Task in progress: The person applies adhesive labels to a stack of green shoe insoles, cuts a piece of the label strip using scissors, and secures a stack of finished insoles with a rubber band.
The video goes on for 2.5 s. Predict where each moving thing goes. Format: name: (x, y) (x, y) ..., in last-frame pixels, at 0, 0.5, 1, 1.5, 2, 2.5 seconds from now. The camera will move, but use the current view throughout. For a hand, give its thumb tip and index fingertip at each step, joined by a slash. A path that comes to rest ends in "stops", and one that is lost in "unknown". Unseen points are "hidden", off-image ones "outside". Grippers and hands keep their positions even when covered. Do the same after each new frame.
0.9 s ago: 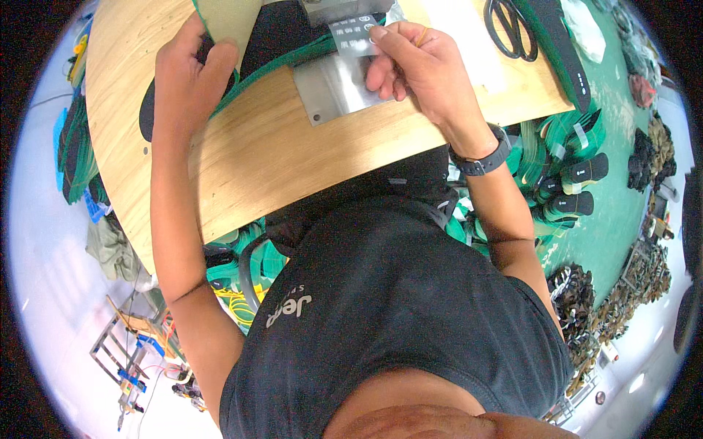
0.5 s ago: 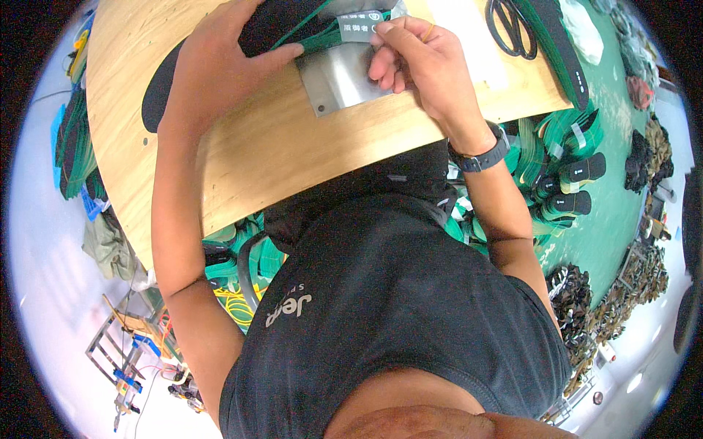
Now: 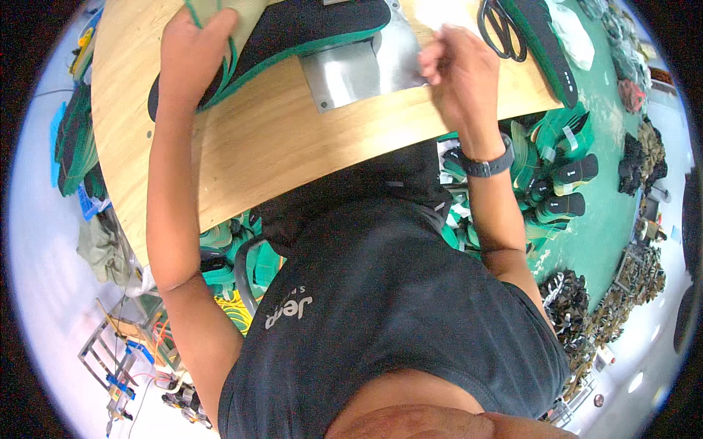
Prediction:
clear label strip with white print: (431, 22) (356, 22) (354, 29) (386, 16) (367, 18) (355, 17)
left hand: (222, 17)/(214, 12) (221, 20)/(215, 22) (270, 36)/(255, 25) (279, 38)/(259, 26) (218, 11)/(221, 15) (219, 13)/(214, 16)
right hand: (443, 29)/(428, 37) (376, 28)/(376, 48) (373, 26)/(371, 45) (415, 27)/(400, 36) (391, 29)/(387, 45) (376, 23)/(379, 41)

